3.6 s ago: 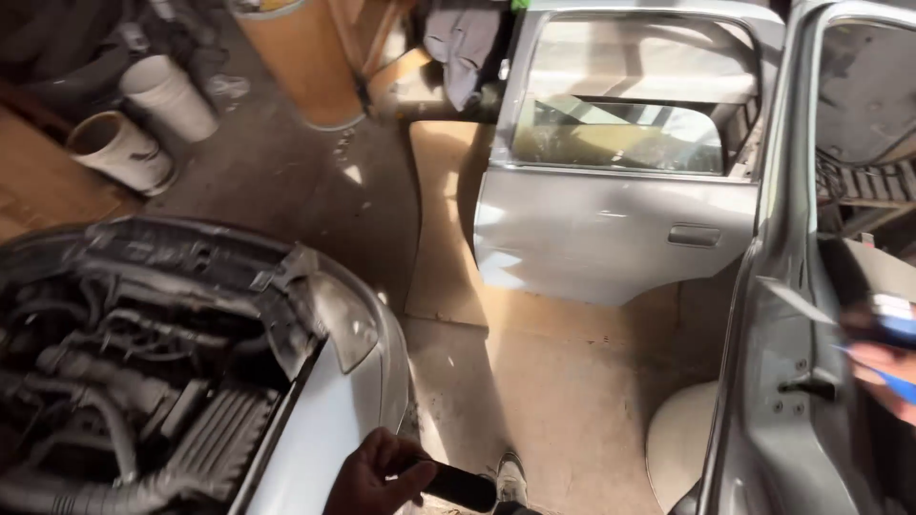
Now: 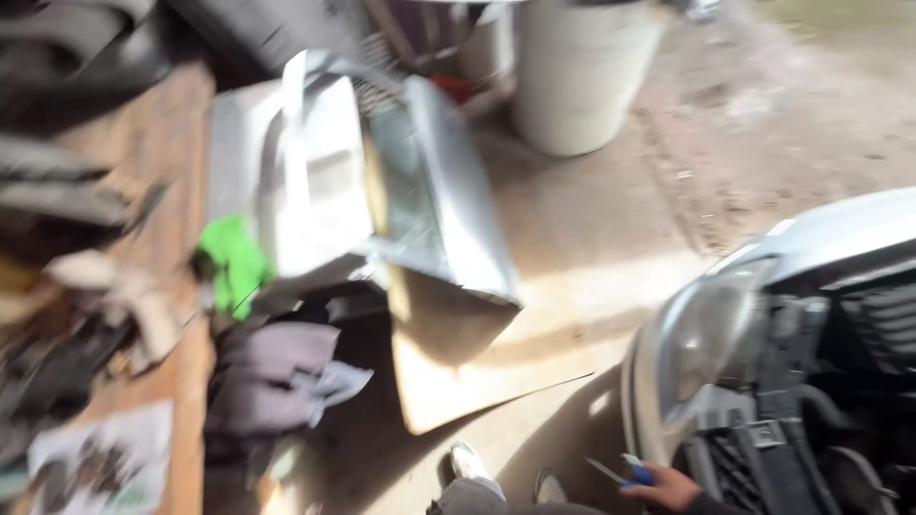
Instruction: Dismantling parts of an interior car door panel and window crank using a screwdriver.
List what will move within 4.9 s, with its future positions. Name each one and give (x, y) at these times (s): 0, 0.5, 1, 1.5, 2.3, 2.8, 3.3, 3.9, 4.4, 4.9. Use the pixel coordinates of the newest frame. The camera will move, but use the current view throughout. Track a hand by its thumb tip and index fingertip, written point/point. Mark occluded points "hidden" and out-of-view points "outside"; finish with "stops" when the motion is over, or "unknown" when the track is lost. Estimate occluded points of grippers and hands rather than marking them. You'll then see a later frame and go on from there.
blue-handled screwdriver: (624, 482) (657, 325) (657, 153) outside outside outside outside outside outside outside
blue-handled flat screwdriver: (640, 472) (676, 332) (666, 166) (689, 7) outside outside stops
right hand: (624, 494)/(624, 473) (660, 336)/(654, 328) (669, 164)/(653, 146) outside outside outside outside outside (730, 45)/(729, 49) outside

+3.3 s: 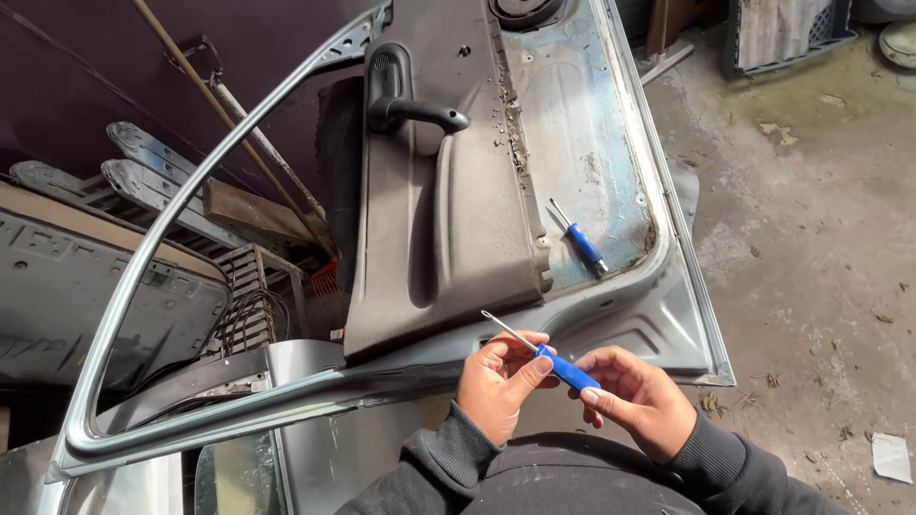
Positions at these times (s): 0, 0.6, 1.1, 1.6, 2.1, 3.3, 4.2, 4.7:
blue-handled screwdriver: (552, 360) (698, 332) (627, 228) (543, 104) (440, 56) (442, 72) stops
left hand: (546, 364)/(545, 340) (419, 287)/(419, 279) (418, 184)/(421, 173) (455, 159)/(435, 139) (445, 86)/(447, 75) (453, 92)/(450, 83) stops
right hand: (589, 400)/(580, 374) (759, 337)/(738, 318) (666, 320)/(665, 321) (564, 102)/(560, 76) (437, 67)/(440, 51) (441, 76)/(450, 64) stops

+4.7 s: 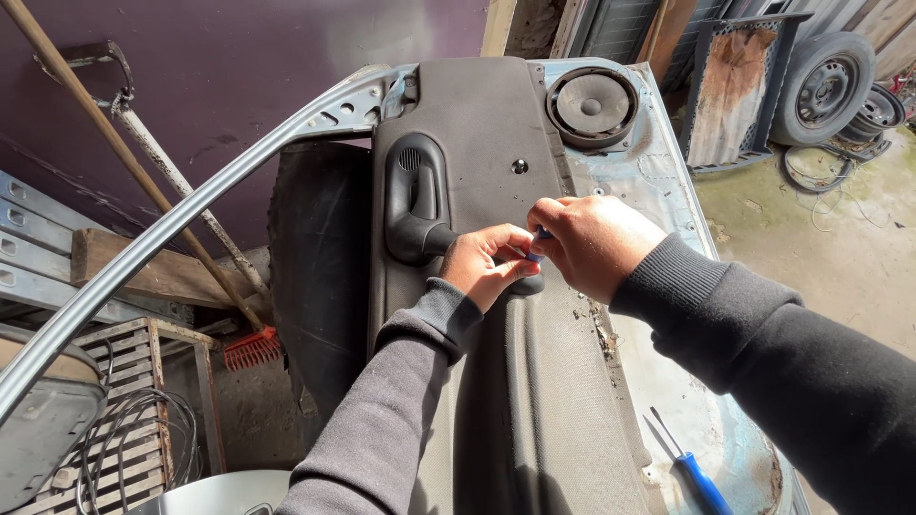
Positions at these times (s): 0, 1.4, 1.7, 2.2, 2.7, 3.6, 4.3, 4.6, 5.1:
blue-handled screwdriver: (537, 243) (536, 246) (537, 246) (535, 246) (534, 248) (540, 244) (525, 261) (536, 257) (548, 259)
right hand: (536, 247)/(548, 233) (537, 246)/(544, 232) (537, 245)/(547, 231) (535, 246)/(545, 232) (535, 248)/(546, 234) (527, 251)/(531, 241) (584, 171)/(552, 233) (585, 179)/(559, 226) (535, 174)/(554, 247)

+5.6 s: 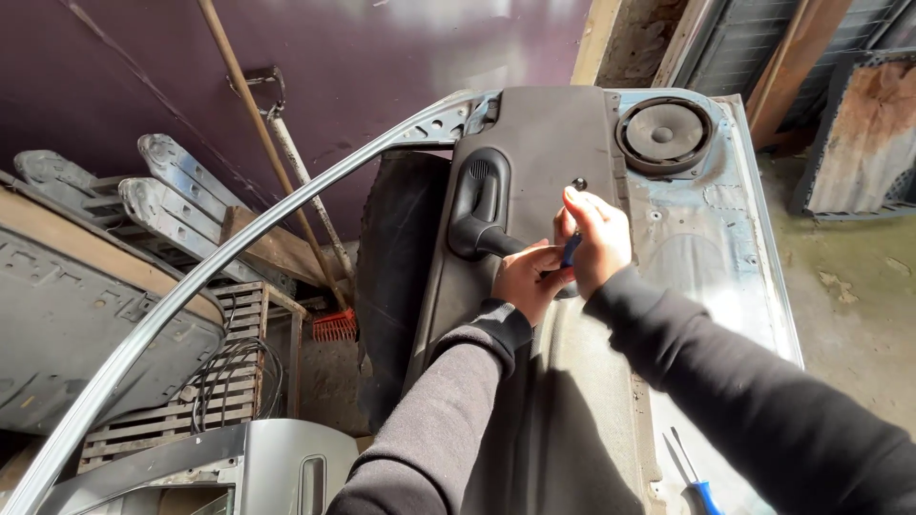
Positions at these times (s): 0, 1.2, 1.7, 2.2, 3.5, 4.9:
left hand: (580, 271)/(576, 263) (581, 281)/(571, 254) (568, 272)/(565, 267) (574, 269)/(559, 253) (571, 275)/(557, 273) (545, 296)/(550, 258)
right hand: (563, 190)/(563, 241) (558, 245)/(565, 233) (562, 257)/(558, 249) (556, 258)/(578, 229) (579, 249)/(559, 242) (566, 247)/(557, 250)

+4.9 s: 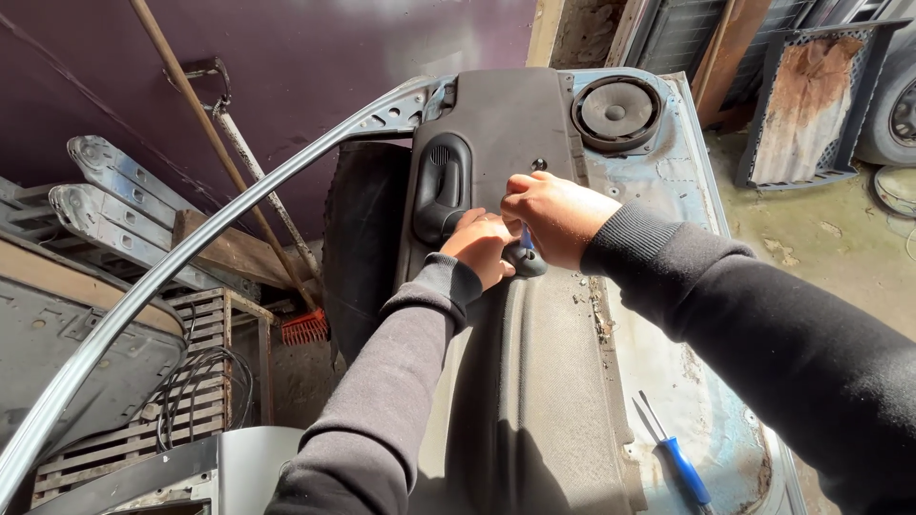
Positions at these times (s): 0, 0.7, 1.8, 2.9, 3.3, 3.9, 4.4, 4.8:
blue-handled screwdriver: (525, 236) (530, 229) (582, 253) (648, 284) (592, 230) (590, 290) (598, 306) (580, 313)
left hand: (514, 275)/(517, 237) (495, 259)/(505, 238) (544, 285)/(517, 255) (503, 270)/(472, 233) (503, 277)/(477, 237) (505, 272)/(477, 226) (523, 271)/(515, 230) (522, 276)/(517, 229)
right hand: (531, 224)/(522, 227) (524, 230)/(523, 205) (613, 227)/(619, 211) (697, 248)/(695, 248) (607, 174)/(600, 172) (615, 313)/(624, 298) (604, 315)/(601, 303) (580, 325)/(579, 307)

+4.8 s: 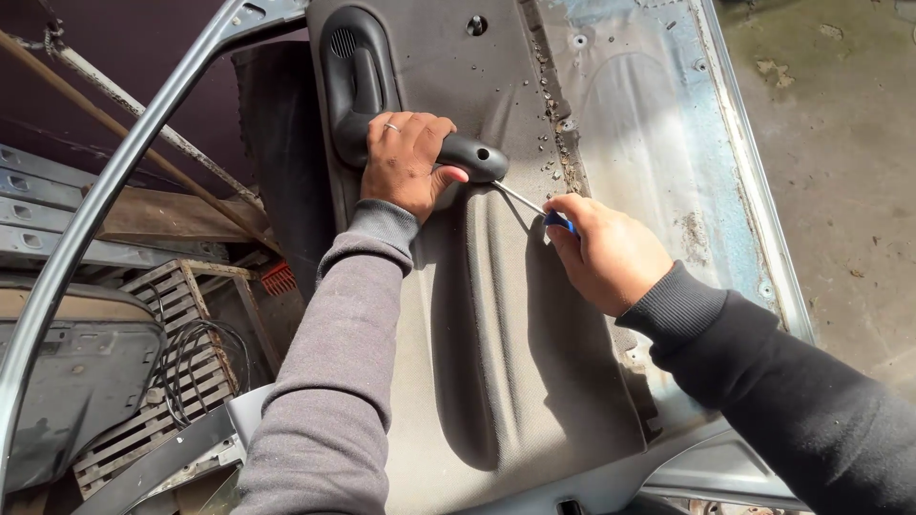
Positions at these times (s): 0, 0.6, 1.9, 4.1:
blue-handled screwdriver: (552, 217) (550, 208) (392, 109) hidden
left hand: (473, 189)/(457, 126) (471, 180)/(453, 125) (474, 202)/(447, 190) (507, 208)/(443, 184)
right hand: (554, 232)/(551, 210) (545, 214)/(557, 212) (413, 147)/(420, 110) outside

